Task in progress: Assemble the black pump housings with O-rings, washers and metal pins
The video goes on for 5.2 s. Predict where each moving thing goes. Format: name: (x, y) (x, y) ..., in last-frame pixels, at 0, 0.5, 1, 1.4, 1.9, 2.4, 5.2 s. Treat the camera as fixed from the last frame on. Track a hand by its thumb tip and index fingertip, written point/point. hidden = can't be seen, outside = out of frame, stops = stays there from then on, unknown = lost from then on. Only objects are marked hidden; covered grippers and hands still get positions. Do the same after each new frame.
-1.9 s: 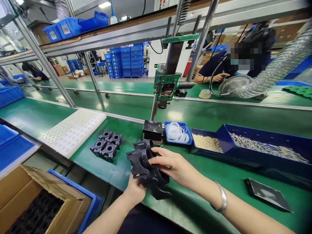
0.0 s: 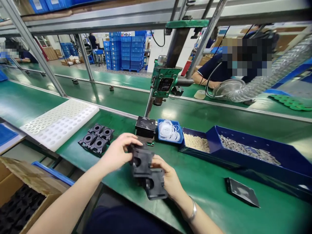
black pump housing: (141, 156) (118, 136) stops
black pump housing: (142, 166) (117, 156) (110, 147) stops
black pump housing: (144, 181) (145, 163) (143, 168) (144, 166) (136, 161) (130, 162) hidden
black pump housing: (156, 185) (162, 164) (160, 159) (160, 161) (159, 160) (142, 147) hidden
left hand: (129, 154)/(141, 147) (118, 149)/(120, 152) (140, 163)/(155, 155) (148, 173)/(158, 149) (149, 162)/(145, 142) (145, 156)/(154, 142) unknown
right hand: (148, 171)/(147, 166) (156, 163)/(157, 159) (159, 158)/(155, 155) (159, 158)/(155, 157) (163, 155)/(163, 147) (158, 158)/(158, 145) unknown

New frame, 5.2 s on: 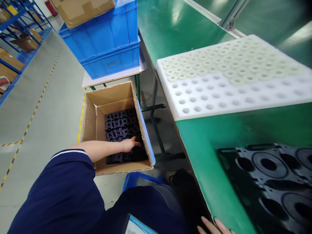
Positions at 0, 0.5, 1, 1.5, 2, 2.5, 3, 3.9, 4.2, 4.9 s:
black pump housing: hidden (118, 124) hidden hidden hidden hidden hidden hidden hidden outside

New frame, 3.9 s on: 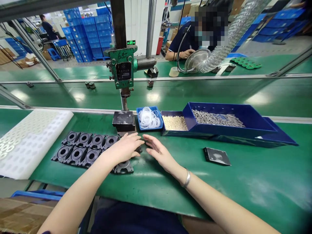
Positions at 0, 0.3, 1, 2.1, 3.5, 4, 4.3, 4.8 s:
black pump housing: (137, 149) (133, 144) (132, 142) (125, 142) (124, 140) (124, 140) (124, 140) hidden
bunch of white O-rings: hidden hidden hidden hidden (145, 114) (147, 109) (148, 106) (101, 143)
left hand: (139, 153)/(147, 143) (127, 163)/(131, 148) (119, 171)/(127, 161) (120, 169)/(126, 160) (108, 169)/(113, 160) (109, 169)/(116, 161) (109, 166)/(114, 154) (104, 144)/(105, 134)
right hand: (146, 148)/(143, 135) (135, 152)/(132, 138) (132, 149)/(133, 148) (130, 148)/(125, 141) (150, 116)/(146, 114) (148, 109)/(149, 108) (149, 105)/(150, 100) (99, 147)/(97, 142)

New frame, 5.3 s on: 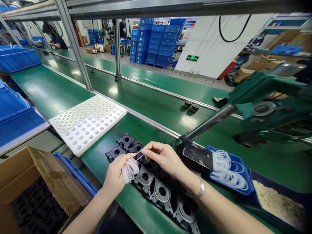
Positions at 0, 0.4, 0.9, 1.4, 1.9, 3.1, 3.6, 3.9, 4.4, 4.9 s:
bunch of white O-rings: (130, 170) (102, 168) (125, 166) (128, 166) (127, 160) (137, 172) (137, 174) (138, 175) (137, 173) (146, 175)
white O-ring: (139, 155) (126, 140) (127, 139) (127, 139) stops
left hand: (131, 164)/(136, 156) (112, 154)/(116, 159) (126, 151)/(130, 142) (127, 151)/(131, 142) (127, 148)/(132, 144) (137, 158)/(143, 150) (138, 159)/(143, 151) (138, 160)/(143, 152) (139, 159)/(143, 152) (146, 167)/(155, 159)
right hand: (141, 151)/(144, 156) (128, 135)/(129, 139) (132, 137)/(125, 135) (136, 142)/(138, 145) (133, 152)/(132, 151) (146, 144)/(145, 145) (146, 148)/(140, 144) (149, 150)/(150, 152) (150, 150)/(145, 150) (156, 165)/(158, 169)

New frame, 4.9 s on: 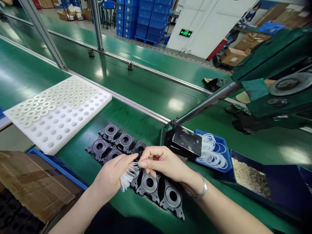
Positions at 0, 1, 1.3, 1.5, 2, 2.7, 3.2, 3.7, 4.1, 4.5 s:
bunch of white O-rings: (129, 175) (135, 186) (136, 187) (138, 188) (145, 184) (145, 184) (143, 186) (156, 194) (157, 195) (158, 195)
white O-ring: (137, 164) (141, 151) (142, 149) stops
white O-ring: hidden hidden hidden hidden hidden (153, 165) (156, 157) stops
left hand: (130, 165)/(139, 155) (137, 168)/(144, 156) (139, 167)/(146, 155) (140, 167)/(146, 156) (149, 167)/(153, 163) (147, 175)/(157, 162) (145, 176)/(156, 173) (154, 179)/(159, 177) stops
right hand: (140, 165)/(144, 166) (150, 149)/(139, 143) (152, 153)/(153, 155) (154, 156)/(155, 159) (153, 184)/(154, 183) (167, 162)/(170, 169) (168, 154)/(168, 158) (168, 159)/(159, 153) (174, 165)/(175, 168) unknown

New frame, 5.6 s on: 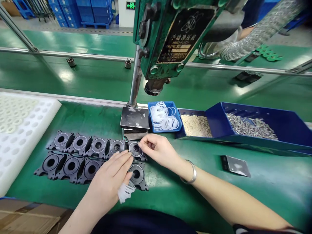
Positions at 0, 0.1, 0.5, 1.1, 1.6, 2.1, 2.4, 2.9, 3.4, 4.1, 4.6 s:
bunch of white O-rings: (126, 191) (128, 191) (131, 190) (135, 190) (125, 191) (66, 223) outside (47, 215) (51, 212) (55, 212) (49, 216)
white O-ring: hidden hidden hidden hidden hidden (61, 214) (34, 192) (45, 174) (47, 173) (41, 176) (37, 178)
left hand: (128, 172)/(135, 160) (133, 171)/(139, 159) (136, 169)/(139, 157) (137, 171)/(140, 157) (128, 171)/(133, 162) (70, 207)/(74, 191) (23, 222)/(28, 202) (52, 193)/(44, 182) (54, 192)/(51, 178) (55, 192)/(52, 178) (51, 201)/(54, 191)
right hand: (140, 144)/(143, 150) (140, 144)/(143, 148) (142, 147)/(136, 144) (150, 155)/(153, 154) (151, 150)/(142, 151) (51, 224)/(73, 214) (32, 185)/(49, 184) (52, 165)/(56, 168) (53, 168)/(52, 167) (51, 171)/(50, 174) (37, 219)/(55, 209)

